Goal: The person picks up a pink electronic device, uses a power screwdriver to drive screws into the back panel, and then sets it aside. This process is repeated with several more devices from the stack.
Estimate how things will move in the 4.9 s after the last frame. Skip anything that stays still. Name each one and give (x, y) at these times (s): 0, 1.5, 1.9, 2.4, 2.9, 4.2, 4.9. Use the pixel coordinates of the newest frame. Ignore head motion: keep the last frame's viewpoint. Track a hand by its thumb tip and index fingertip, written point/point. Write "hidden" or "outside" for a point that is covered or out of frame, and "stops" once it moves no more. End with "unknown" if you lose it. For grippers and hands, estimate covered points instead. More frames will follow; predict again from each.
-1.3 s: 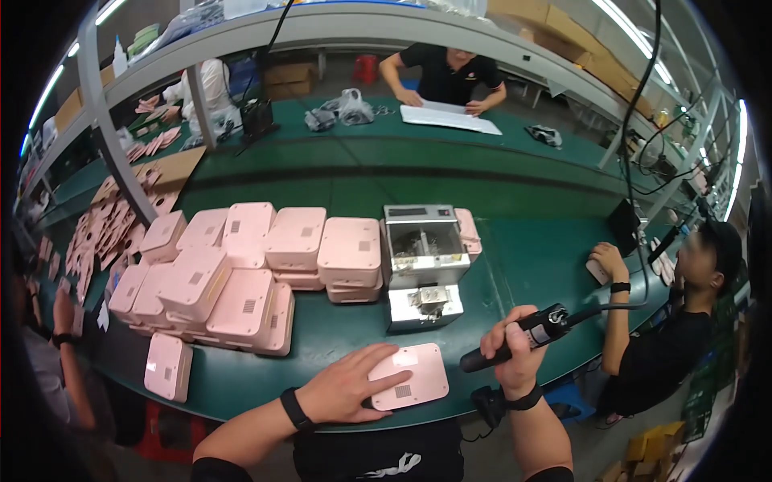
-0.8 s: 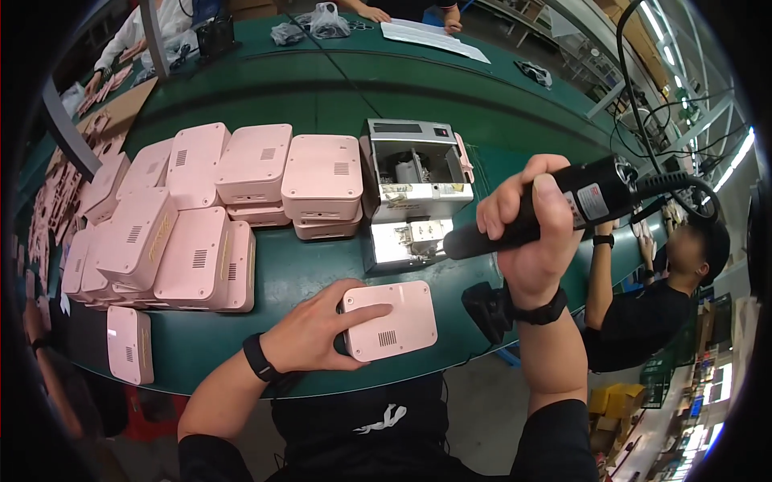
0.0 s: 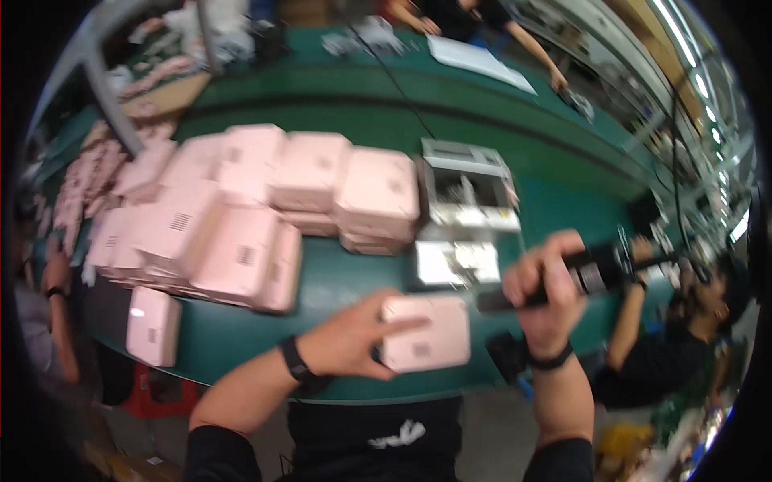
black power screwdriver: (564, 276) (591, 245) (570, 266) (537, 272) (535, 279) (534, 280) (476, 282)
left hand: (391, 369)/(429, 322) (401, 368)/(436, 318) (402, 368)/(435, 318) (400, 370)/(435, 321) (400, 372)/(436, 323) (404, 367)/(439, 320) (407, 368)/(439, 317)
right hand: (550, 260)/(550, 251) (594, 217)/(576, 208) (571, 237)/(550, 228) (519, 262)/(517, 247) (519, 273)/(510, 257) (546, 261)/(514, 243) (471, 277)/(469, 250)

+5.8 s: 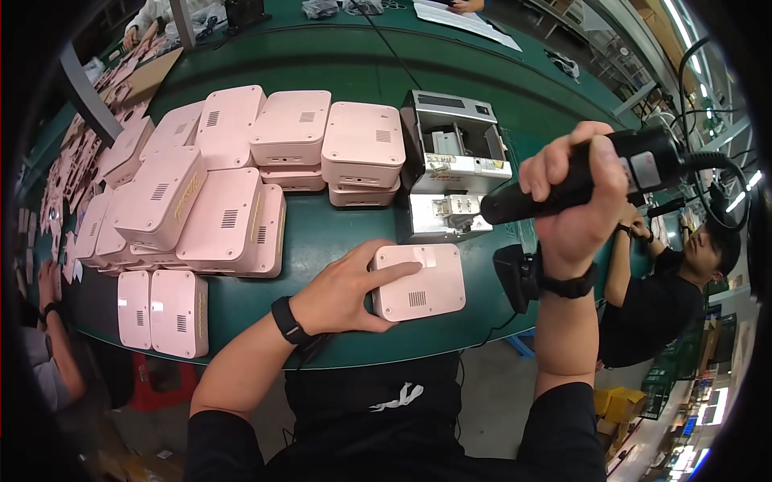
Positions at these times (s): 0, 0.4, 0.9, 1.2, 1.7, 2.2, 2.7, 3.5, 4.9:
black power screwdriver: (585, 175) (572, 209) (565, 282) (563, 282) (567, 191) (546, 313) (551, 301) (497, 350) (623, 381)
pink electronic device: (417, 281) (418, 279) (420, 279) (419, 280) (418, 280) (412, 279) (415, 278) (411, 278) (483, 311)
right hand: (600, 140)/(573, 132) (588, 180)/(559, 174) (589, 274)/(565, 254) (581, 276)/(559, 254) (587, 167)/(559, 157) (575, 325)/(551, 283) (567, 310)/(548, 264) (542, 412)/(532, 309) (655, 396)/(644, 365)

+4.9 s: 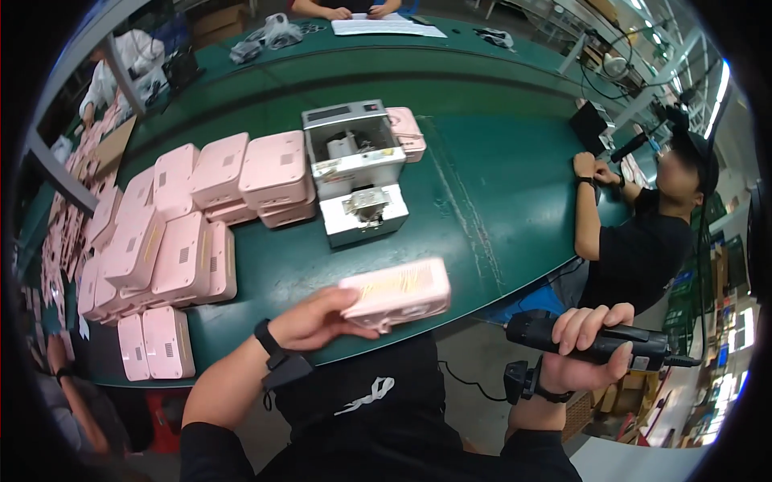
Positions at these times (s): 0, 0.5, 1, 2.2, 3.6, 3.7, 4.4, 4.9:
black power screwdriver: (589, 341) (581, 344) (574, 346) (479, 215) (437, 185) (438, 185) (436, 147) (407, 178)
pink electronic device: (396, 293) (486, 281) (542, 170) hidden hidden hidden hidden hidden
pink electronic device: (168, 342) (168, 342) (168, 342) (358, 297) (355, 278) stops
left hand: (356, 303)/(388, 291) (443, 297)/(439, 275) (511, 215)/(511, 234) (342, 340)/(355, 297) (337, 319)/(342, 264) (337, 319)/(342, 264) (340, 318)/(345, 264) (347, 323)/(349, 264)

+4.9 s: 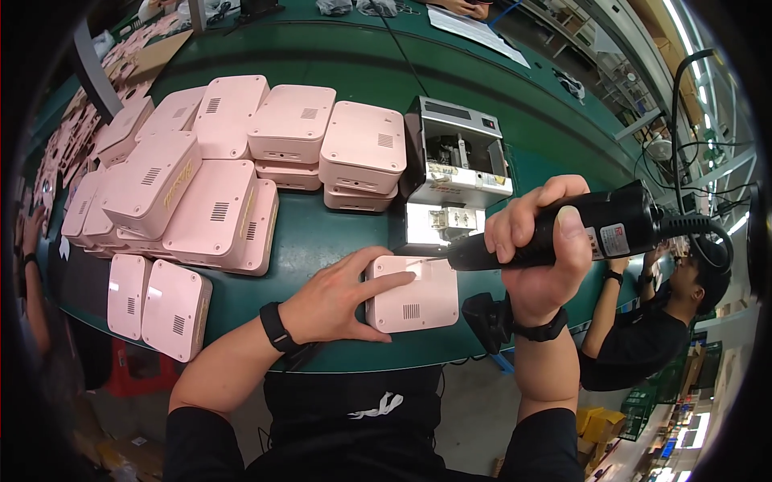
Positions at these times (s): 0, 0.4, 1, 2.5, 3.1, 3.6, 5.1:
black power screwdriver: (557, 233) (528, 223) (591, 233) (539, 263) (593, 243) (598, 302) (587, 209)
pink electronic device: (413, 293) (404, 278) (440, 300) (441, 296) (425, 300) (437, 291) (442, 299)
left hand: (386, 335)/(413, 277) (381, 333)/(414, 275) (398, 336)/(428, 280) (415, 335)/(449, 286) (395, 333)/(427, 284) (392, 326)/(425, 278) (395, 326)/(428, 277)
right hand: (571, 210)/(544, 195) (546, 209)/(519, 193) (594, 206)/(577, 190) (548, 261)/(526, 229) (614, 225)/(592, 203) (631, 284)/(605, 261) (600, 174)/(579, 160)

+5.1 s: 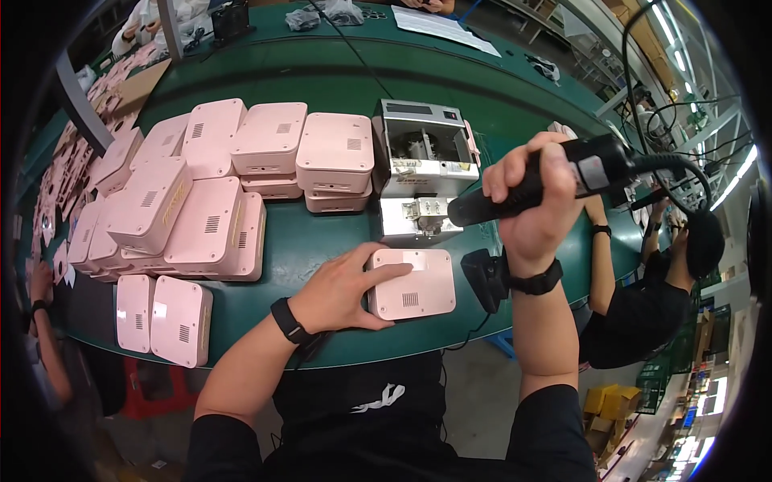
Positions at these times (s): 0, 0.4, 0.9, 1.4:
black power screwdriver: (543, 183) (554, 236) (533, 207) (533, 190)
right hand: (549, 147)/(528, 138) (571, 198)/(546, 190) (539, 173)/(515, 174) (545, 160)/(519, 154)

